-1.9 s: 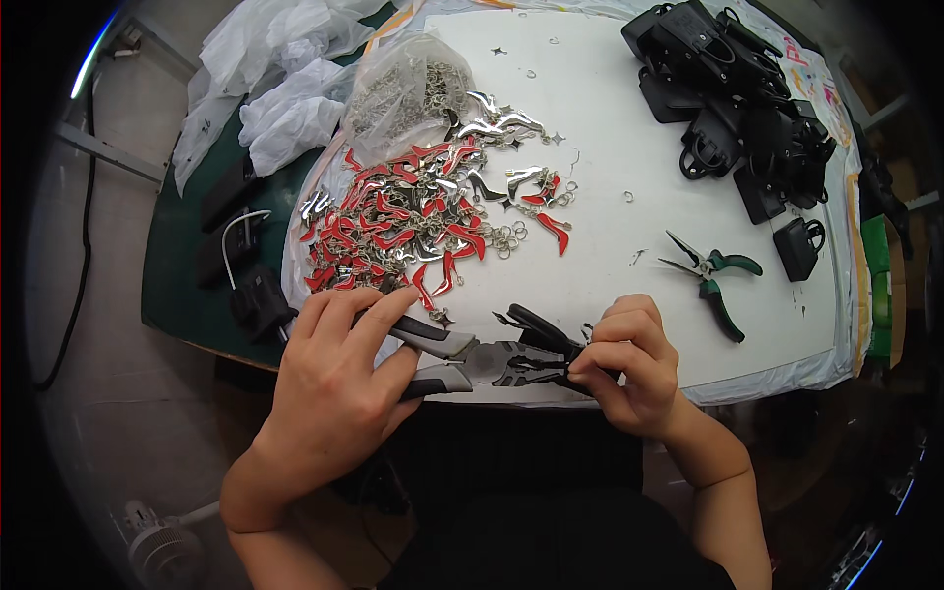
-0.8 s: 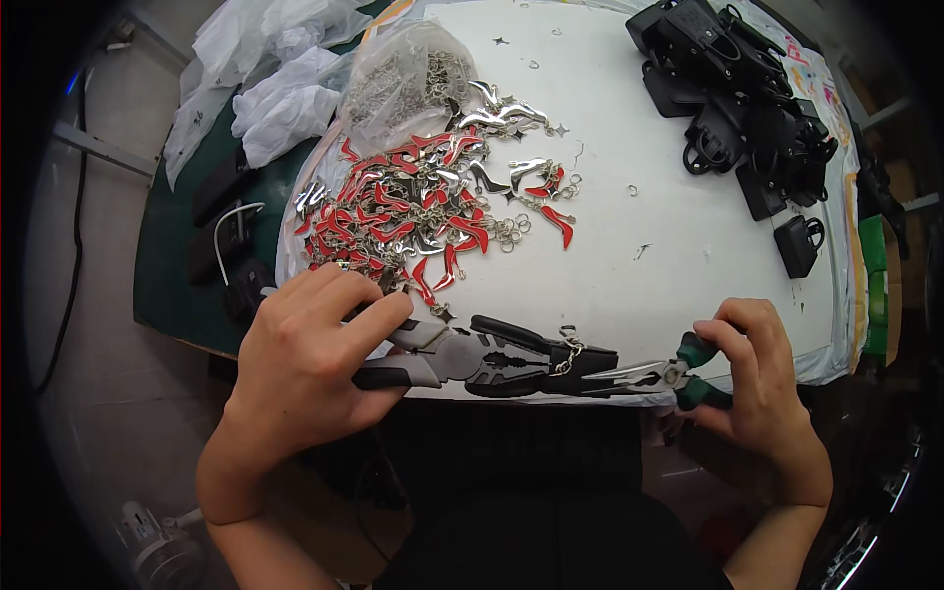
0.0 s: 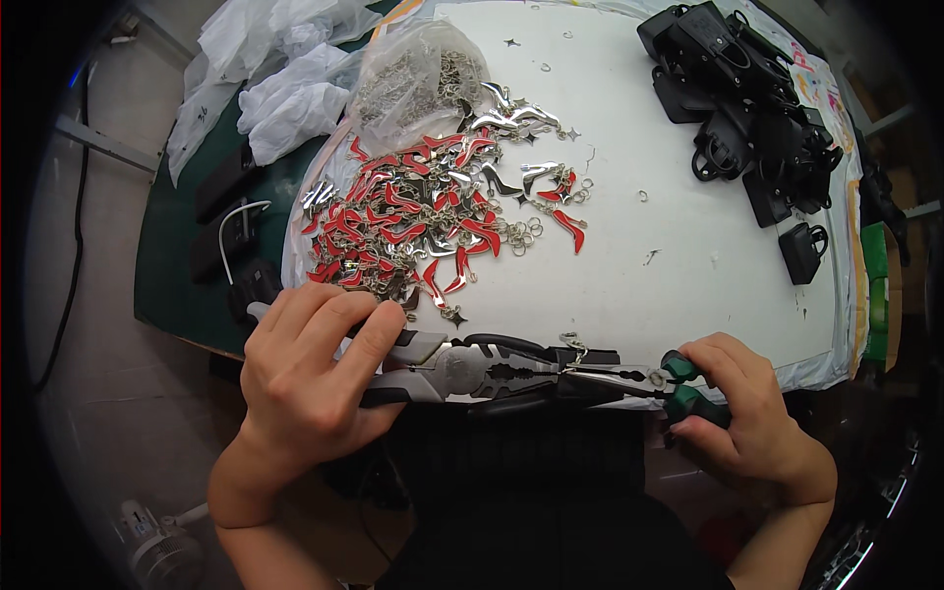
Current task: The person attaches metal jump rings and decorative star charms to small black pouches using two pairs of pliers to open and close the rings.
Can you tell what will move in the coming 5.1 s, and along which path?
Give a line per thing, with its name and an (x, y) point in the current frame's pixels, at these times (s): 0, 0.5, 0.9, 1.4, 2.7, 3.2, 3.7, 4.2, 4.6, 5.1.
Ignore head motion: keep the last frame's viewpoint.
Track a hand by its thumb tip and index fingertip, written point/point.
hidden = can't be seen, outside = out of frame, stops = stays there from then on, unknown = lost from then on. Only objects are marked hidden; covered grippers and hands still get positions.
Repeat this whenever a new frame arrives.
gray and black combination pliers: (450, 370) (451, 374) (412, 351) (447, 358) stops
green needle-nose pliers: (664, 382) (664, 373) (685, 357) (683, 374) (714, 258) stops
small black pouch with handles: (549, 376) (549, 373) (561, 349) (561, 395) (584, 325) (584, 325) (584, 325) (584, 325) (584, 350) (602, 336)
black high-heel charm with star: (500, 183) (500, 183) (500, 183) (500, 183) (543, 167) (541, 179) (561, 243) (593, 239) (645, 295) (686, 347)
metal jump ring: hidden hidden hidden hidden (618, 208) (616, 215) (600, 255) (607, 251) (609, 318) (637, 353)
left hand: (382, 380)/(394, 312) (383, 392)/(392, 327) (400, 390)/(372, 334) (535, 422)/(526, 324) (539, 185)/(538, 161) (537, 187)/(526, 177) (550, 245)/(536, 229) (534, 270)/(539, 241) (575, 409)/(568, 360) (585, 327)/(585, 295)
right hand: (659, 438)/(683, 354) (659, 419)/(685, 336) (682, 403)/(691, 334) (680, 422)/(686, 336) (624, 211)/(625, 205) (624, 222)/(618, 214) (609, 267)/(610, 253) (609, 251)/(616, 248) (616, 336)/(614, 318) (633, 369)/(642, 358)

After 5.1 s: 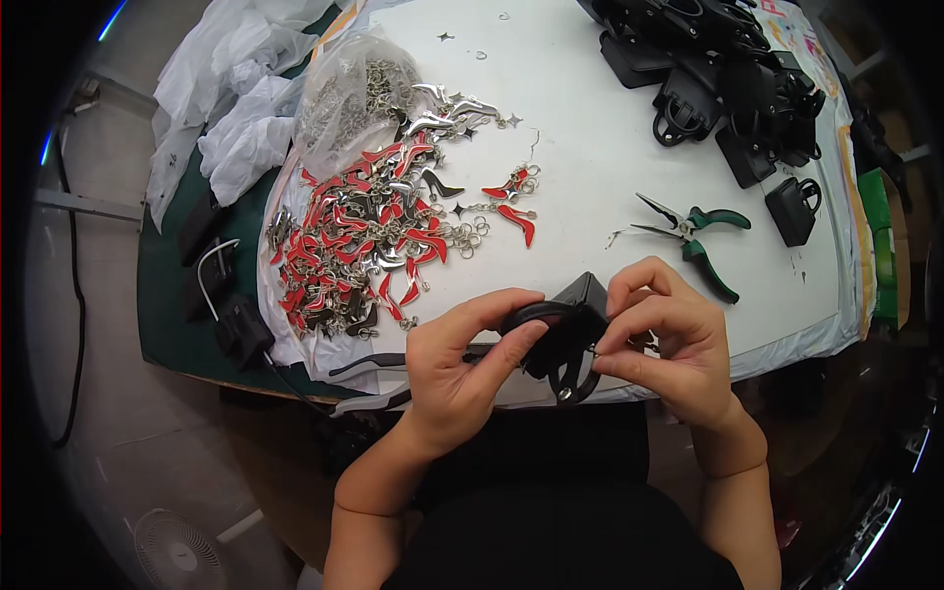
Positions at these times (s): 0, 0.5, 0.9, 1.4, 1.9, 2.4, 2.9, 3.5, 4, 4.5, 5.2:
small black pouch with handles: (563, 332) (548, 368) (548, 359) (559, 365) (554, 359) (557, 360) (566, 364) (563, 363) (552, 336) (526, 302) (517, 313)
black high-heel charm with star: (643, 344) hidden hidden hidden hidden hidden hidden hidden (564, 333) hidden hidden
metal jump ring: (593, 351) (559, 332) (557, 325) (563, 327) (563, 318) (558, 322) hidden hidden (567, 348) (560, 348) (551, 347)
left hand: (536, 327)/(532, 294) (547, 351)/(548, 316) (542, 342)/(546, 308) (548, 340)/(551, 307) (535, 332)/(538, 298) (542, 334)/(545, 295) (559, 346)/(558, 298) (569, 368)/(565, 316) (558, 360)/(549, 342) (536, 379)/(530, 383) (532, 360)/(536, 350)
right hand: (590, 369)/(598, 357) (556, 353)/(558, 337) (563, 338)/(558, 313) (559, 336)/(562, 315) (558, 337)/(561, 304) (563, 339)/(564, 305) (564, 336)/(579, 315) (565, 346)/(580, 323) (574, 367)/(575, 334) (556, 377)/(551, 346) (560, 353)/(568, 338)

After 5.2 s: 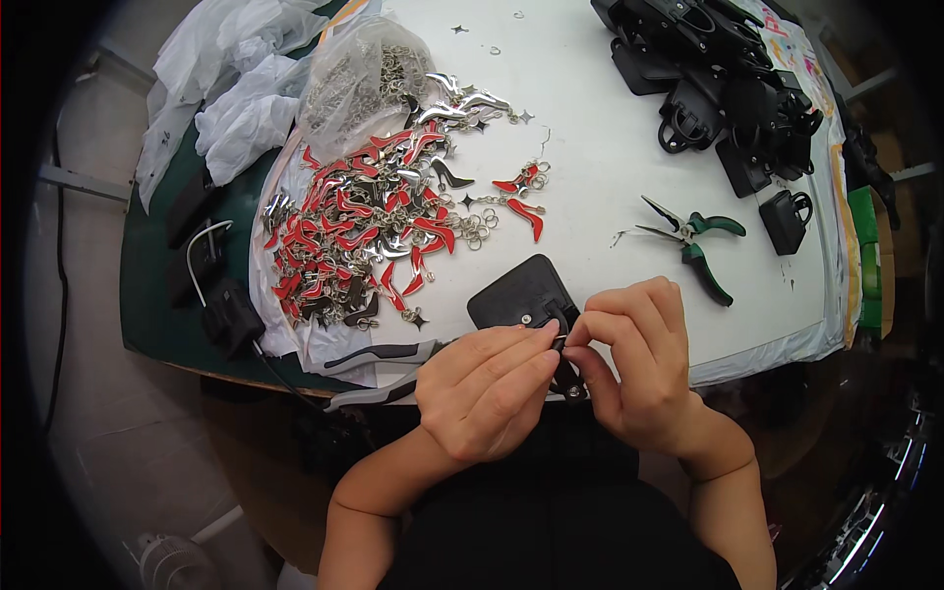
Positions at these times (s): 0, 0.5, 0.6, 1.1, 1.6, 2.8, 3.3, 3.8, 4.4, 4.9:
gray and black combination pliers: (395, 372) (435, 358) (421, 352) (455, 382) (471, 405) (418, 380) (411, 384) (407, 383) (412, 391) (410, 358)
green needle-nose pliers: (689, 233) (689, 233) (689, 233) (689, 233) (689, 233) (639, 377) (634, 384) (633, 388) (635, 390) (657, 366)
small black pouch with handles: (525, 307) (552, 327) (548, 316) (538, 340) (542, 361) (506, 346) (484, 337) (491, 353) (488, 348) (520, 346)
metal jump ring: (562, 341) (588, 365) (588, 368) (568, 384) (573, 404) (529, 386) (526, 389) (521, 388) (520, 390) (550, 361)
left hand: (541, 354)/(553, 343) (421, 388)/(393, 375) (415, 385)/(383, 374) (428, 418)/(401, 384) (429, 439)/(405, 400) (385, 393)/(378, 349) (363, 386)/(360, 336) (349, 392)/(354, 328) (348, 400)/(349, 335) (381, 389)/(370, 336)
right hand: (569, 347)/(581, 332) (589, 365)/(602, 351) (588, 370)/(602, 357) (575, 389)/(587, 369) (577, 411)/(589, 391) (650, 421)/(669, 324) (639, 433)/(651, 352) (641, 435)/(652, 351) (645, 437)/(658, 349) (661, 417)/(678, 330)

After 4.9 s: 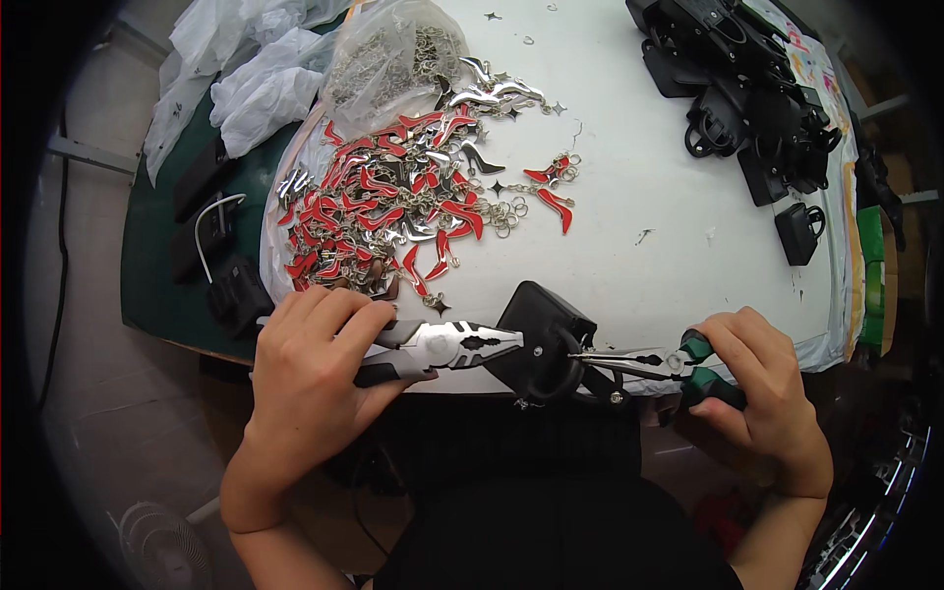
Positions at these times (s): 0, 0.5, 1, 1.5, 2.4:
gray and black combination pliers: (428, 348) (445, 330) (396, 332) stops
green needle-nose pliers: (680, 364) (695, 377) (719, 277) (717, 244) (717, 244)
small black pouch with handles: (541, 339) (551, 346) (548, 376) (542, 393) (537, 404)
black high-heel charm with star: (587, 359) (599, 363) (610, 366) (606, 386) hidden
metal jump ring: (571, 355) (601, 376) (589, 359) (584, 384) (581, 436)
left hand: (394, 379)/(387, 323) (461, 370)/(432, 301) (544, 442)/(593, 317) (540, 464)/(588, 328) (545, 432)/(575, 337)
right hand: (678, 416)/(700, 329) (706, 422)/(695, 349) (720, 317)/(713, 271) (603, 413)/(602, 362) (596, 426)/(617, 419)

